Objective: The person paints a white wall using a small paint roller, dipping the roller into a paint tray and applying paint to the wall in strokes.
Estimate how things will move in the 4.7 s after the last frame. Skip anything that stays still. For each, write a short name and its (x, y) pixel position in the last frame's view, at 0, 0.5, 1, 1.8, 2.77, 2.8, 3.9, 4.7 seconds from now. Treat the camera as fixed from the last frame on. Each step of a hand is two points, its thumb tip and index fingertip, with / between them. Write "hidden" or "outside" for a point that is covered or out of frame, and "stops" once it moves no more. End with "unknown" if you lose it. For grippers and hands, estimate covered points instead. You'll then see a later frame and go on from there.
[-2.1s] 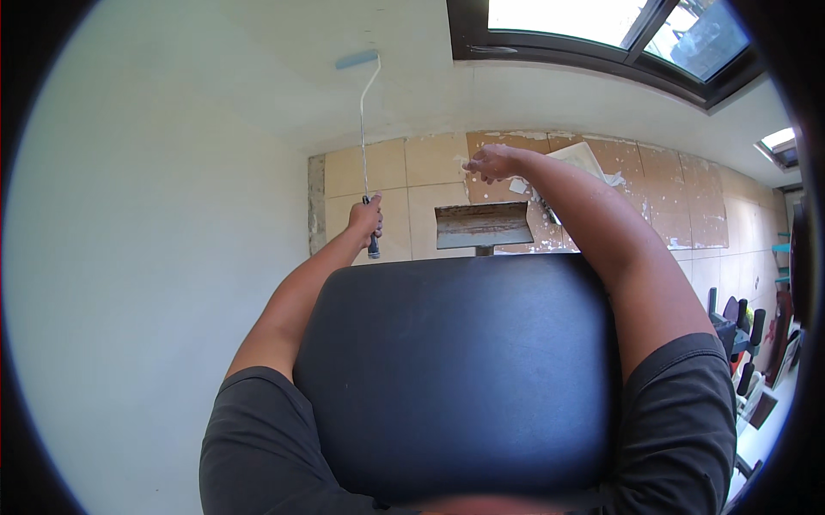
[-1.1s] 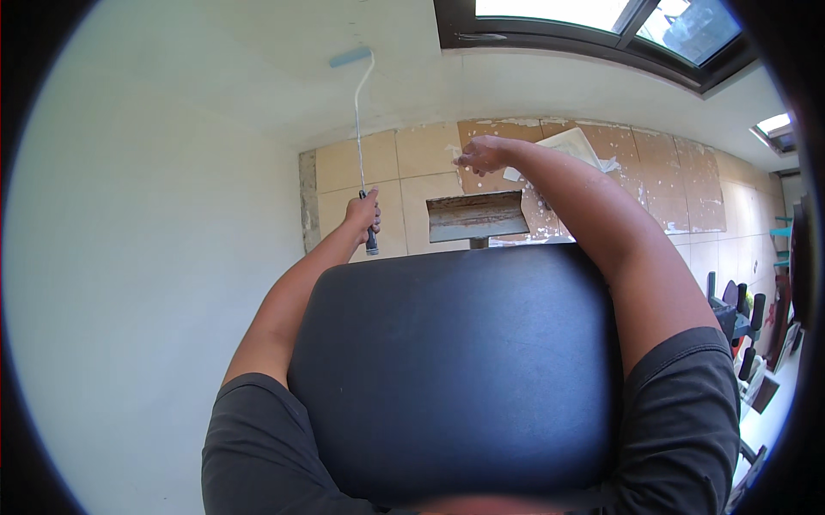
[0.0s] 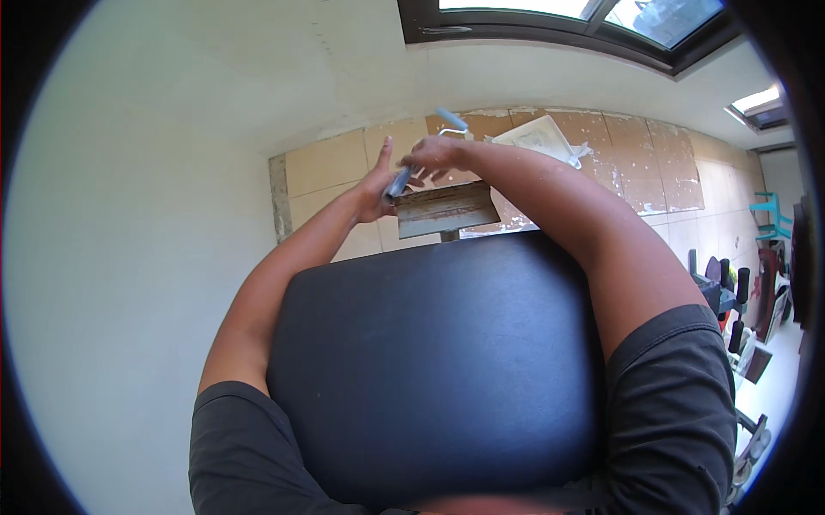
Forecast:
small blue paint roller with long handle: (419, 152) (547, 137) (550, 175) (539, 168) (536, 168) (537, 166) (538, 164) (560, 139)
left hand: (384, 140)/(420, 187) (367, 152)/(385, 186) (384, 180)/(383, 207) (373, 179)/(374, 205) (369, 179)/(370, 207) (369, 179)/(370, 207) (369, 179)/(369, 205) (363, 177)/(364, 204)
right hand: (417, 169)/(413, 169) (573, 153)/(573, 150) (538, 167)/(534, 163) (555, 157)/(555, 153) (554, 162)/(555, 151) (555, 161)/(557, 151) (547, 195)/(544, 190) (578, 146)/(583, 148)

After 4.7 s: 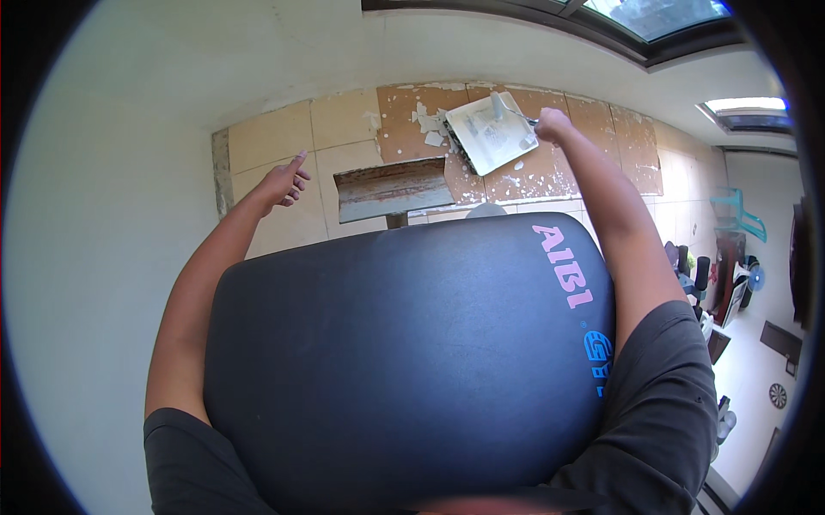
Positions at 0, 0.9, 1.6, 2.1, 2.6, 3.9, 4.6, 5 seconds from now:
small blue paint roller with long handle: (521, 116) (514, 124) (249, 105) (232, 132) (246, 117) (244, 120) (252, 120) (257, 112)
left hand: (305, 152)/(305, 181) (302, 151)/(305, 179) (266, 86)/(287, 101) (239, 135)/(248, 132) (249, 126)/(256, 125) (249, 124)/(257, 124) (254, 124)/(263, 122) (266, 109)/(268, 113)
right hand: (541, 124)/(545, 127) (544, 121)/(535, 127) (286, 129)/(298, 133) (276, 209)/(293, 190) (279, 213)/(299, 198) stops

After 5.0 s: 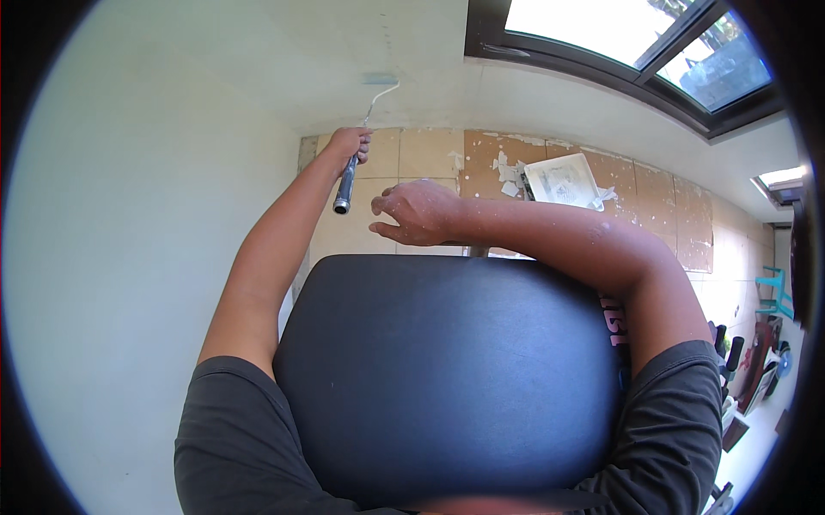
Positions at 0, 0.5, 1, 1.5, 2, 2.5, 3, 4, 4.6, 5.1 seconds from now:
small blue paint roller with long handle: (361, 129) (359, 115) (358, 131) (369, 136) (342, 130) (339, 130) (343, 129) (356, 144) (359, 156) (339, 148)
left hand: (370, 128)/(371, 132) (366, 112)/(365, 117) (369, 139)/(373, 145) (370, 156)/(373, 145) (338, 150)/(341, 137) (337, 149)/(343, 141) (342, 142)/(348, 136) (358, 179)/(354, 163) (361, 177)/(362, 175) (341, 175)/(341, 167)
right hand: (379, 228)/(389, 213) (341, 177)/(357, 198) (328, 185)/(337, 196) (383, 226)/(392, 213) (398, 218)/(411, 211) (401, 220)/(412, 209) (403, 218)/(413, 207) (405, 215)/(417, 207) (413, 210)/(424, 202) (412, 211)/(425, 202)

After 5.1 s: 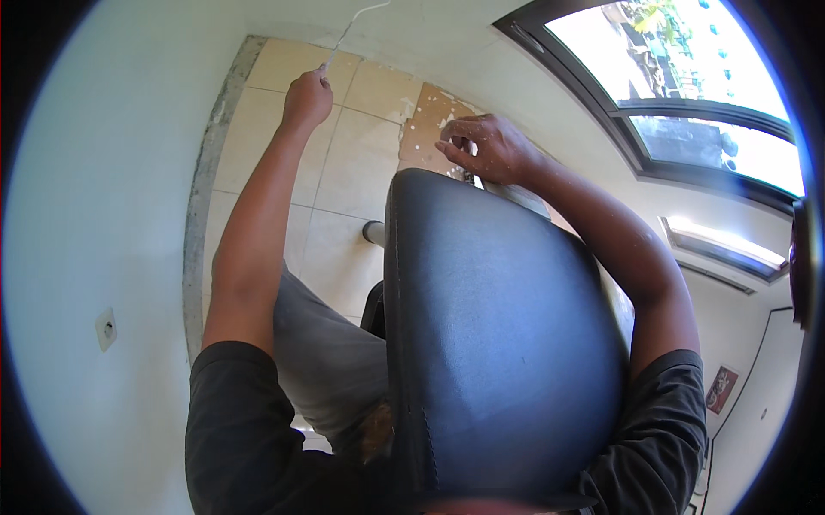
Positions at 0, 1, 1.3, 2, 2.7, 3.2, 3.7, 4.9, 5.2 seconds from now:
small blue paint roller with long handle: (335, 49) (308, 67) (317, 51) (315, 38) (305, 66) (316, 52) (316, 36) (321, 21) (317, 30)
left hand: (325, 79)/(324, 71) (292, 97)/(294, 88) (300, 82)/(302, 69) (300, 74)/(302, 57) (298, 90)/(295, 80) (304, 79)/(304, 67) (299, 69)/(300, 55) (301, 69)/(301, 56) (299, 76)/(300, 66)

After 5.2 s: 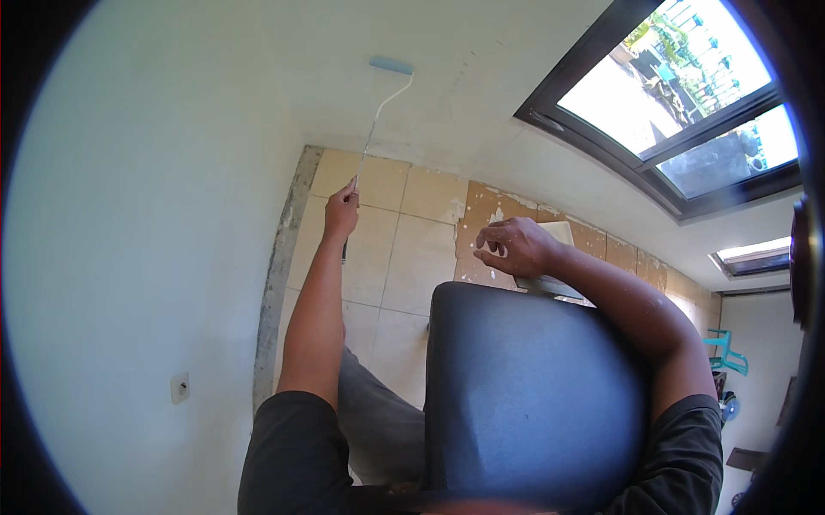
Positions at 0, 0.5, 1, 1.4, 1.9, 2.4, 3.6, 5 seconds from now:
small blue paint roller with long handle: (366, 149) (356, 188) (385, 190) (389, 176) (381, 168) (386, 179) (410, 179) (448, 185)
left hand: (357, 193)/(356, 183) (357, 211)/(356, 200) (387, 208)/(387, 202) (390, 192)/(392, 180) (380, 194)/(379, 175) (389, 196)/(385, 183) (417, 195)/(412, 184) (460, 195)/(459, 185)
right hand: (483, 254)/(487, 249) (483, 255)/(488, 249) (483, 255)/(490, 249) (482, 254)/(490, 248) (482, 253)/(490, 248) (482, 254)/(490, 248) (482, 253)/(489, 248) (450, 217)/(454, 231)

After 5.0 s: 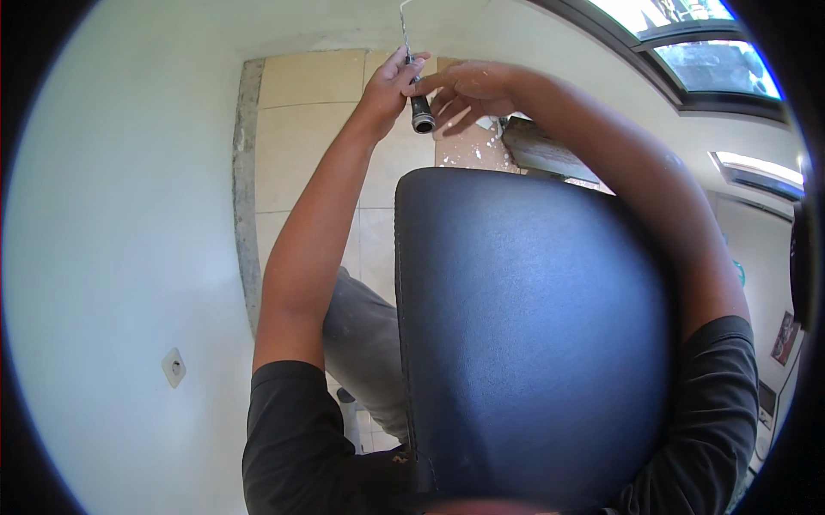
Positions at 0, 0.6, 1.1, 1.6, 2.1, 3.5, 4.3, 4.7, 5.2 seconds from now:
small blue paint roller with long handle: (407, 54) (460, 38) (527, 14) (488, 17) (458, 40) hidden (351, 84) (341, 95) (355, 74)
left hand: (424, 63)/(422, 54) (376, 69)/(381, 74) (360, 89)/(369, 95) (359, 108)/(363, 114) (370, 97)/(376, 102) (359, 95)/(367, 99) (384, 87)/(388, 85) (359, 102)/(361, 107) (370, 90)/(372, 89)
right hand: (414, 88)/(423, 106) (462, 44)/(457, 56) (554, 36)/(542, 44) (522, 19)/(522, 29) (477, 42)/(474, 42) unknown

